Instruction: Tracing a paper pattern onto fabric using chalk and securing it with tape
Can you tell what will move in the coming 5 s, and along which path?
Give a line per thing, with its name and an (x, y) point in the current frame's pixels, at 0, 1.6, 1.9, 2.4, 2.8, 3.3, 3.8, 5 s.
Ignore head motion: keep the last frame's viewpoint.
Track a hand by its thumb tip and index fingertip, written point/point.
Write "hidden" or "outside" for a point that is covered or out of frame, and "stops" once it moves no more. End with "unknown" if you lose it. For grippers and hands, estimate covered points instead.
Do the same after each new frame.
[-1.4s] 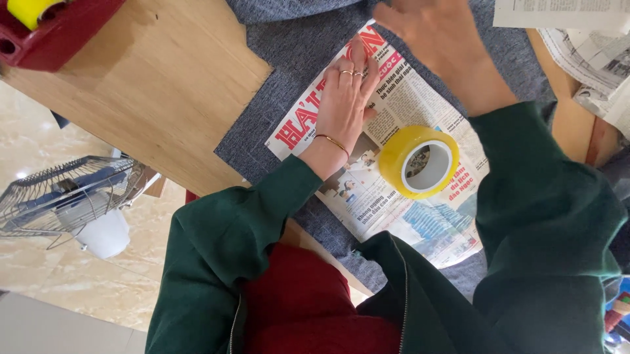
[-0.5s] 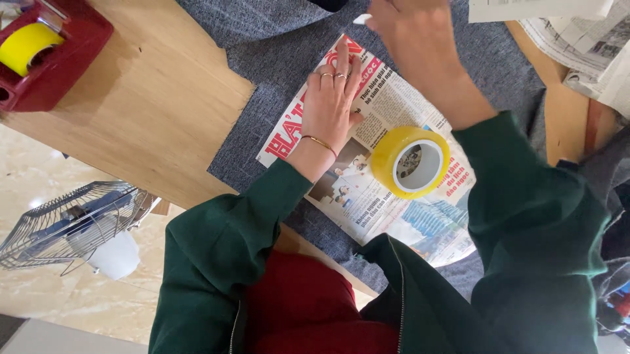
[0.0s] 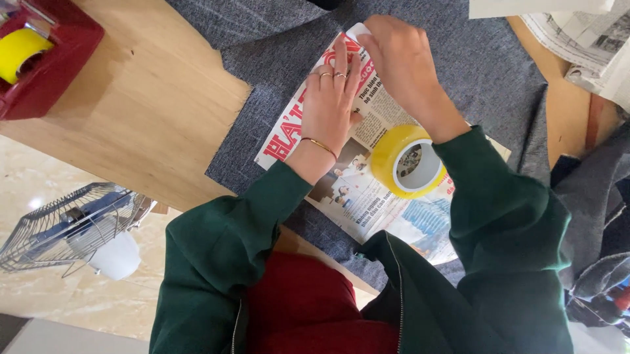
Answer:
white tailor's chalk: (358, 32) (453, 106) (428, 83) (408, 71) (432, 94) (441, 95) (511, 126) (496, 128)
left hand: (363, 115)/(357, 55) (380, 109)/(394, 80) (385, 107)/(411, 91) (393, 104)/(417, 95) (384, 102)/(418, 93) (386, 100)/(426, 95) (412, 95)/(438, 88) (456, 173)/(474, 143)
right hand: (361, 35)/(374, 44) (461, 105)/(467, 107) (431, 82)/(437, 75) (418, 78)/(420, 80) (455, 99)/(448, 104) (458, 101)/(454, 108) (530, 132)/(522, 142) (508, 130)/(507, 139)

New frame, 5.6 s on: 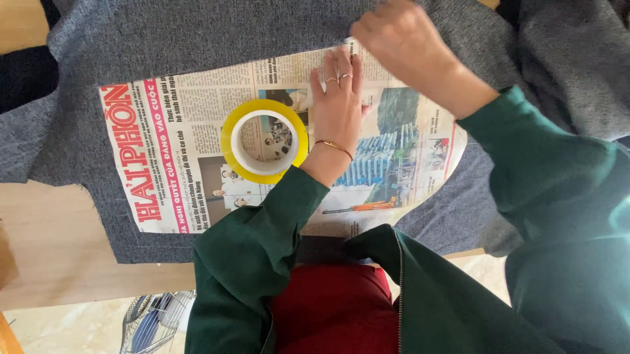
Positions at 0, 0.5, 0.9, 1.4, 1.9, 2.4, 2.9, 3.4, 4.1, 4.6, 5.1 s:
white tailor's chalk: (349, 40) (355, 35) (409, 21) (390, 28) (426, 22) (418, 32) (462, 99) (498, 156) (485, 177) (475, 191) (462, 192)
left hand: (370, 103)/(355, 55) (395, 104)/(384, 52) (394, 103)/(386, 50) (399, 99)/(402, 51) (399, 101)/(404, 49) (398, 99)/(405, 45) (395, 97)/(408, 54) (443, 169)/(465, 149) (441, 172)/(465, 143) (433, 172)/(460, 159) (436, 190)/(454, 186)
right hand: (371, 25)/(379, 46) (378, 20)/(385, 42) (434, 3)/(433, 19) (412, 15)/(416, 29) (430, 25)/(452, 34) (422, 30)/(420, 19) (517, 38)/(498, 70) (503, 158)/(503, 159) (502, 144)/(501, 154) (479, 188)/(481, 191) (470, 188)/(471, 191)

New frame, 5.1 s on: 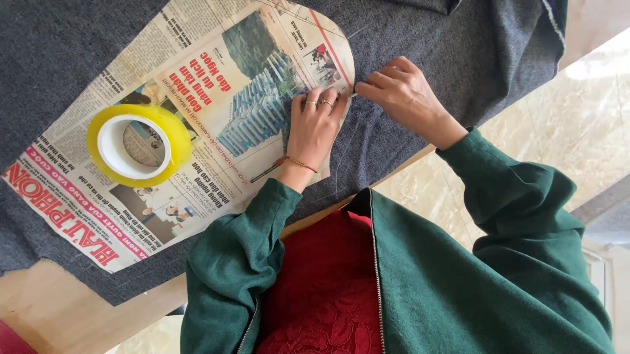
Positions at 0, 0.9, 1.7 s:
white tailor's chalk: (354, 94) hidden outside
large yellow tape roll: (139, 145) (139, 145) outside
left hand: (334, 107)/(347, 93) (123, 241)/(97, 246) (125, 243)/(101, 261)
right hand: (361, 86)/(360, 89) (186, 194)/(186, 192) outside

